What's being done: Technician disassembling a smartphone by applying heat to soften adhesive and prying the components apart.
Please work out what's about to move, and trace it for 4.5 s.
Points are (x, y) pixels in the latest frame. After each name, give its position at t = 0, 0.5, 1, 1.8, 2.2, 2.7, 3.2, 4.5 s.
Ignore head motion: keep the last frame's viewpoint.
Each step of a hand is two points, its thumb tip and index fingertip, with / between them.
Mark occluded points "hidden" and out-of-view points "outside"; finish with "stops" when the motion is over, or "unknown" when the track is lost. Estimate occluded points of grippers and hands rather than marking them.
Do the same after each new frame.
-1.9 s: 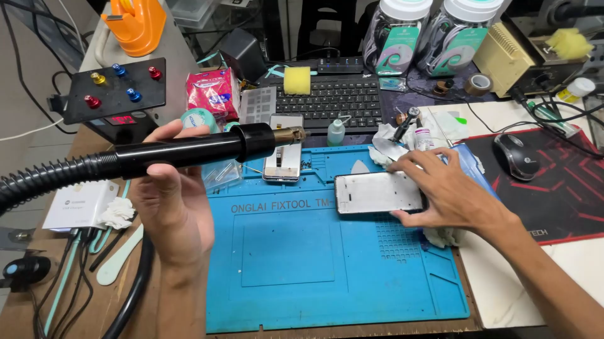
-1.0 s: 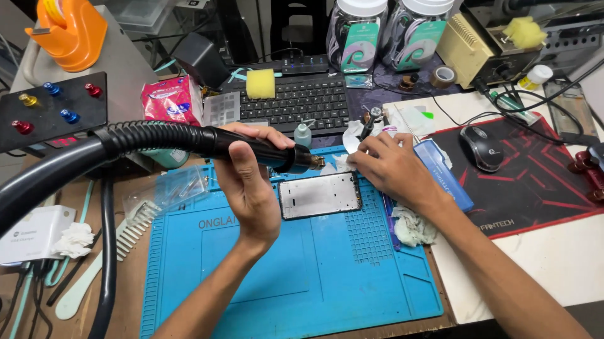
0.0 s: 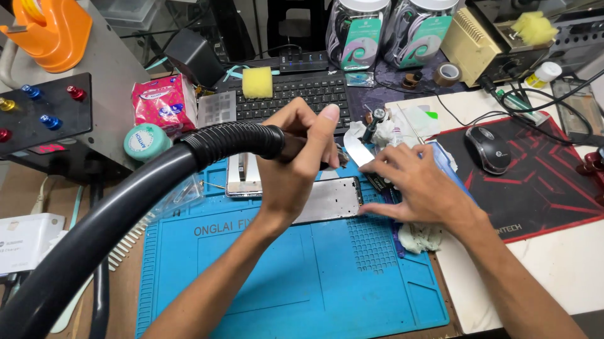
black hot air gun with hose: (291, 146) (216, 117) (216, 114) (285, 136) (286, 133) (286, 132) (279, 126) (287, 127)
smartphone frame with silver plate: (323, 200) (323, 200) (299, 200) (312, 212) (305, 211) stops
left hand: (339, 107)/(328, 148) (267, 75)/(252, 120) (264, 71)/(241, 117) (331, 106)/(314, 148) (328, 108)/(313, 143) (328, 108)/(314, 143) (320, 103)/(288, 135) (331, 111)/(300, 139)
right hand: (359, 205)/(365, 172) (357, 203)/(343, 157) (320, 217)/(322, 216) (348, 209)/(354, 199) (355, 198)/(361, 193) (363, 187)/(368, 186) (366, 189)/(371, 184) (367, 189)/(372, 181)

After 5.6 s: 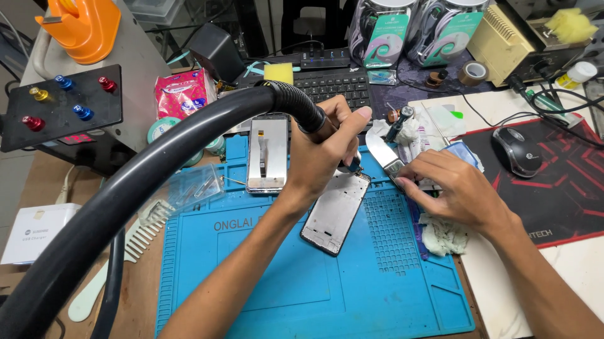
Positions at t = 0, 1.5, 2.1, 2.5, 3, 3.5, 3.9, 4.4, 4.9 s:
right hand: (399, 182)/(403, 179) (406, 178)/(411, 178) (406, 180)/(410, 179) (405, 180)/(407, 179) (404, 180)/(405, 178) (404, 180)/(407, 179) (405, 180)/(408, 180) (409, 177)/(410, 178) (408, 176)/(422, 182)

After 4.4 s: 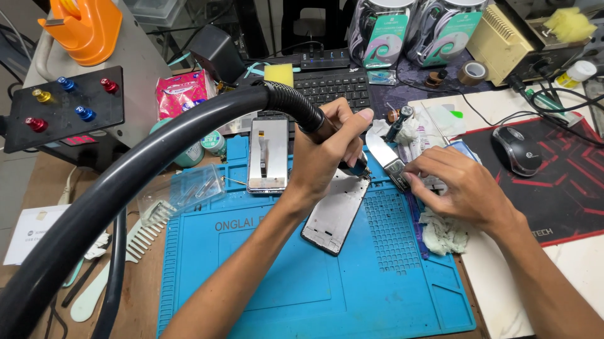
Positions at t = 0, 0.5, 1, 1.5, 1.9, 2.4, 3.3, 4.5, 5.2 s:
black hot air gun with hose: (322, 130) (321, 130) (306, 119) (299, 112) (300, 111) (302, 108) (305, 110) (308, 119) (316, 123)
left hand: (370, 115)/(343, 143) (371, 115)/(343, 142) (355, 103)/(327, 131) (347, 97)/(320, 128) (348, 97)/(321, 126) (351, 101)/(319, 127) (355, 103)/(321, 131) (356, 103)/(327, 131) (365, 110)/(336, 137)
right hand: (408, 177)/(410, 177) (408, 176)/(422, 182) stops

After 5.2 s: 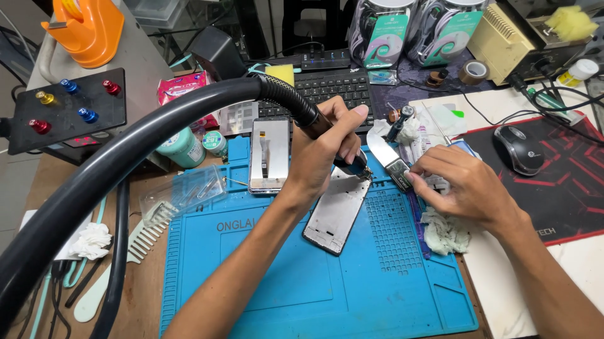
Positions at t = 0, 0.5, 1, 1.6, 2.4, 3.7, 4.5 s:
left hand: (366, 111)/(337, 138) (370, 114)/(339, 142) (377, 118)/(340, 141) (378, 123)/(341, 144) (372, 111)/(342, 137) (365, 109)/(335, 136) (371, 116)/(334, 137)

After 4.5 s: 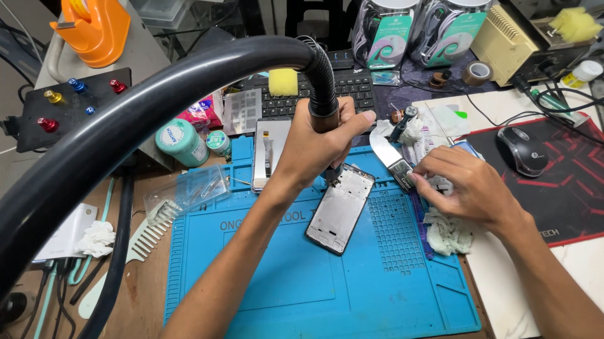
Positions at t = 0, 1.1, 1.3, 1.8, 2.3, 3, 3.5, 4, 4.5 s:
black hot air gun with hose: (325, 117) (317, 119) (317, 119) (316, 119) (308, 115) (314, 118) (320, 123) (322, 124) (325, 125)
left hand: (374, 116)/(337, 136) (367, 103)/(337, 134) (368, 104)/(339, 136) (367, 105)/(337, 133) (359, 99)/(330, 130) (364, 105)/(336, 133) (370, 108)/(341, 137) (372, 109)/(341, 138) (378, 114)/(347, 142)

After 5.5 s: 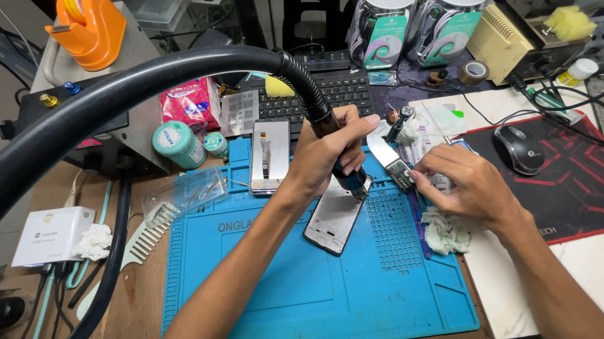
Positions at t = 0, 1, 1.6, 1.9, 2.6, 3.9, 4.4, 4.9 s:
black hot air gun with hose: (325, 124) (324, 126) (316, 121) (313, 118) (301, 112) (298, 109) (302, 113) (307, 117)
left hand: (379, 122)/(341, 144) (377, 117)/(345, 143) (366, 108)/(337, 135) (364, 107)/(334, 133) (351, 99)/(324, 127) (349, 99)/(316, 125) (351, 99)/(324, 128) (358, 103)/(329, 132)

